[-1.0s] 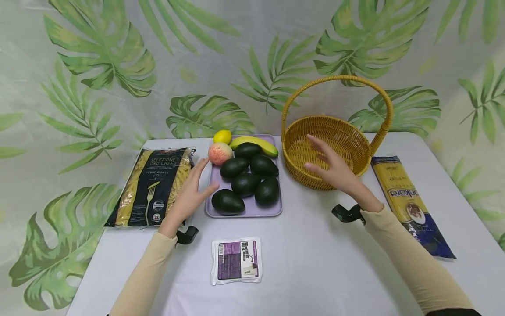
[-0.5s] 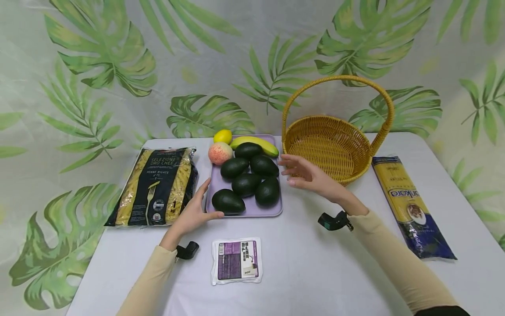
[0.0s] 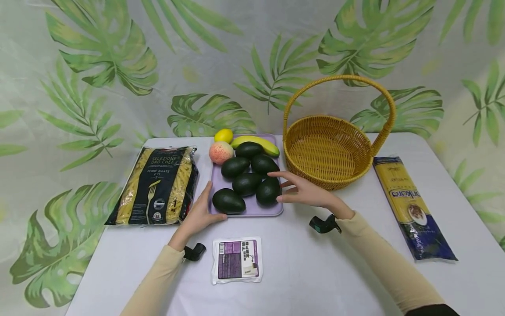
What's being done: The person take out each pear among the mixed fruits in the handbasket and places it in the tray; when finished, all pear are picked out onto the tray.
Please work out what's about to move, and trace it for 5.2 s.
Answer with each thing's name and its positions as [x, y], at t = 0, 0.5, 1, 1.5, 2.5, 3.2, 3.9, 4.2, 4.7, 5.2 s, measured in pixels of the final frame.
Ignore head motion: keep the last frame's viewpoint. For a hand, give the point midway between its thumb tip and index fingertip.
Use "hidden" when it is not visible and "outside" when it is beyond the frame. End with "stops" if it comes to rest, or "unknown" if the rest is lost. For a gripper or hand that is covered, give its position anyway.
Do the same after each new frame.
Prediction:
dark green avocado: [268, 190] [268, 190] [269, 191] [269, 189] [317, 132] [313, 139] stops
right hand: [276, 186] [271, 186] [268, 188] [271, 185] [321, 126] [321, 131] [319, 132] [320, 131] [294, 157] [250, 192]

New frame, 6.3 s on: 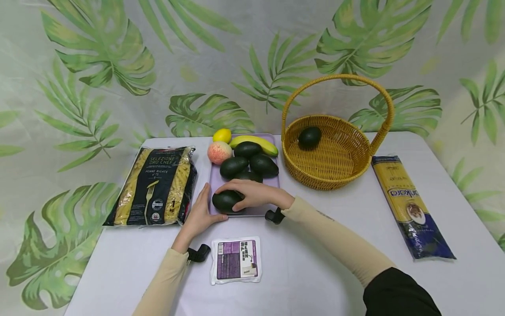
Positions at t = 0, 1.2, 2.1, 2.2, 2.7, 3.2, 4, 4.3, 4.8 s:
dark green avocado: [228, 201] [316, 143] [330, 134] [331, 134] [331, 141] stops
right hand: [229, 200] [322, 137] [333, 127] [334, 128] [333, 136] [332, 131] [286, 164] [267, 171] [249, 179]

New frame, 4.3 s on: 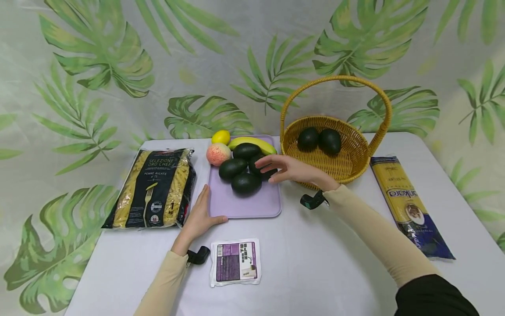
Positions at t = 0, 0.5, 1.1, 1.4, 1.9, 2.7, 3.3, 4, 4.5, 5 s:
dark green avocado: [246, 183] [246, 183] [246, 186] [246, 188] [262, 169] [319, 145] [303, 151] [297, 155] stops
right hand: [266, 172] [248, 180] [245, 186] [246, 184] [264, 162] [323, 137] [306, 142] [303, 148] [307, 142] [281, 147]

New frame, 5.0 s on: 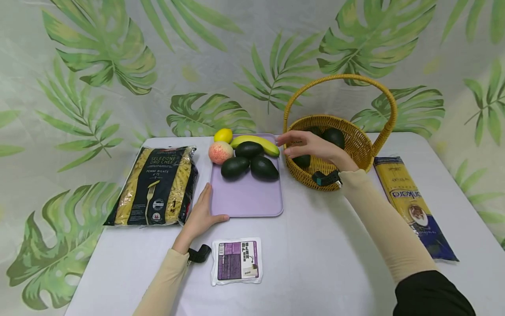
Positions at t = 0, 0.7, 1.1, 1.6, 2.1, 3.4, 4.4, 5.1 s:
dark green avocado: [264, 169] [264, 169] [265, 169] [263, 164] [298, 148] [320, 168] stops
right hand: [284, 146] [263, 164] [261, 169] [264, 159] [303, 141] [321, 163] [317, 146] [267, 151]

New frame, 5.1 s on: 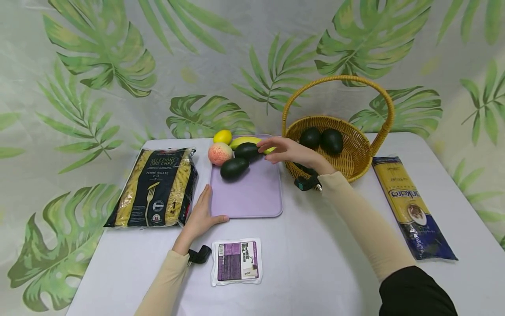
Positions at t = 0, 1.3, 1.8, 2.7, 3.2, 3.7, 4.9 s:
dark green avocado: [234, 169] [234, 169] [233, 171] [284, 149] [336, 150] [342, 158] [341, 162]
right hand: [266, 152] [233, 165] [233, 172] [286, 144] [338, 144] [343, 153] [328, 141]

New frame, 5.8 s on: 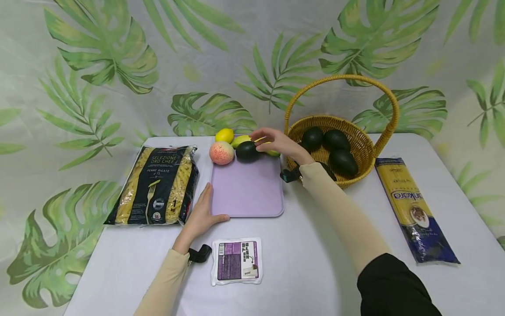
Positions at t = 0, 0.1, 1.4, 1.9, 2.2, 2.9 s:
dark green avocado: [249, 152] [249, 152] [249, 150] [273, 146] [305, 143] [334, 144]
right hand: [257, 143] [255, 143] [249, 146] [277, 139] [309, 136] [338, 140]

